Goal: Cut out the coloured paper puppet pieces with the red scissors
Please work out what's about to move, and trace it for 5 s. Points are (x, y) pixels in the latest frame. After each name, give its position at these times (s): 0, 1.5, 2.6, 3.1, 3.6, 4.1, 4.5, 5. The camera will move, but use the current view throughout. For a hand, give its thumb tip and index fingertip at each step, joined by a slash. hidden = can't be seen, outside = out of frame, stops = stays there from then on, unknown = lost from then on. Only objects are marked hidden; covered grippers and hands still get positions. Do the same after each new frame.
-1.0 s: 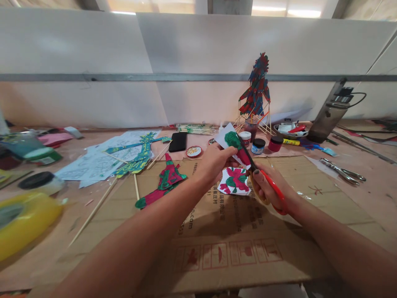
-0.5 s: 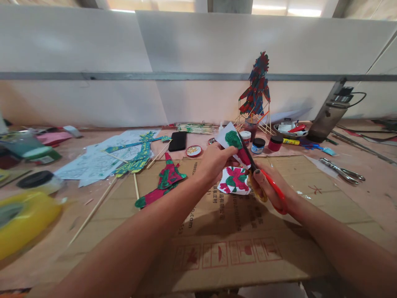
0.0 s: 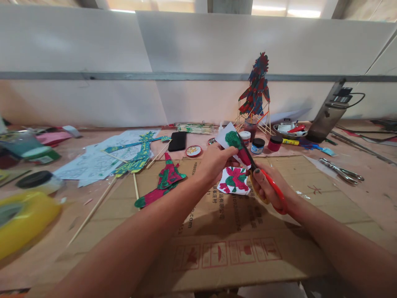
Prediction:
green and magenta paper puppet piece: (234, 143) (236, 144) (233, 144) (230, 142) (236, 146) (231, 150) (235, 155) (236, 157)
left hand: (240, 152)/(239, 149) (243, 154)/(240, 153) (239, 152)/(236, 148) (233, 147)/(228, 144) (241, 152)/(238, 145) (238, 150)/(235, 148) (243, 156)/(239, 151) (245, 157)/(242, 152)
right hand: (251, 170)/(245, 176) (252, 167)/(245, 176) (252, 167)/(248, 178) (250, 166)/(250, 178) (249, 167)/(246, 174) (248, 169)/(245, 180) (251, 170)/(241, 174) (251, 168)/(239, 170)

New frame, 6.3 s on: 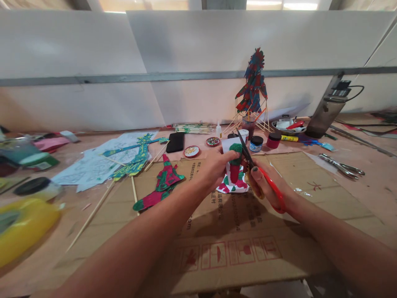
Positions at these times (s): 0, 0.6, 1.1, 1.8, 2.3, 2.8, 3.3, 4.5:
green and magenta paper puppet piece: (234, 156) (234, 156) (231, 153) (226, 151) (225, 150) (232, 135) (227, 141) (231, 142)
left hand: (242, 156)/(238, 151) (242, 156)/(238, 150) (238, 155)/(236, 152) (234, 157)/(230, 158) (229, 151)/(226, 152) (228, 138)/(230, 144) (244, 139)/(238, 143) (247, 143)/(242, 146)
right hand: (250, 167)/(246, 177) (247, 166)/(243, 176) (244, 166)/(240, 168) (244, 166)/(242, 172) (245, 165)/(242, 172) unknown

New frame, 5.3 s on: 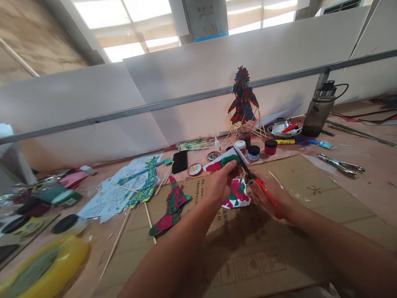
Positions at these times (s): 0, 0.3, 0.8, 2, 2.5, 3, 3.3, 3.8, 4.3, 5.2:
left hand: (239, 161)/(235, 164) (239, 161)/(235, 164) (237, 161)/(233, 164) (235, 161)/(228, 162) (233, 160)/(225, 161) (234, 161)/(227, 163) stops

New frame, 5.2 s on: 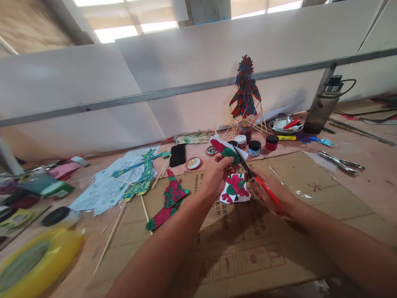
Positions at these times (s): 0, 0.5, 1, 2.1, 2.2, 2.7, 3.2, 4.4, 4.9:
green and magenta paper puppet piece: (226, 150) (226, 148) (227, 148) (226, 150) (227, 150) (228, 151) (228, 151) (230, 156) (231, 156)

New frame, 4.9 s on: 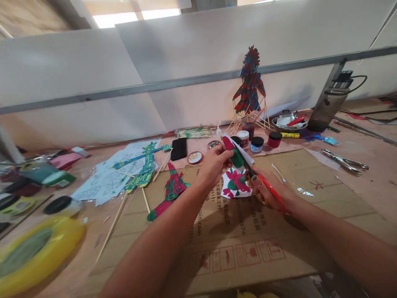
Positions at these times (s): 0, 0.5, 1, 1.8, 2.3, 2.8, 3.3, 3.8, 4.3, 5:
green and magenta paper puppet piece: (234, 151) (235, 152) (235, 152) (235, 152) (237, 156) (237, 157) (238, 157) (240, 159) stops

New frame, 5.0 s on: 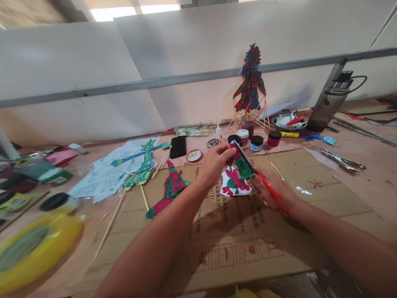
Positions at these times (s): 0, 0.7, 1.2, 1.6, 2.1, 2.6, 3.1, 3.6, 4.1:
green and magenta paper puppet piece: (241, 160) (236, 160) (237, 165) (237, 166) (232, 166) (228, 163) (225, 160) (223, 159) (222, 156)
left hand: (240, 150)/(234, 157) (238, 150)/(232, 155) (239, 155)/(235, 158) (240, 155)/(236, 159) (240, 154)/(237, 158) (239, 153)/(233, 158) (235, 152)/(230, 157) (234, 153)/(228, 155) (231, 152)/(226, 157)

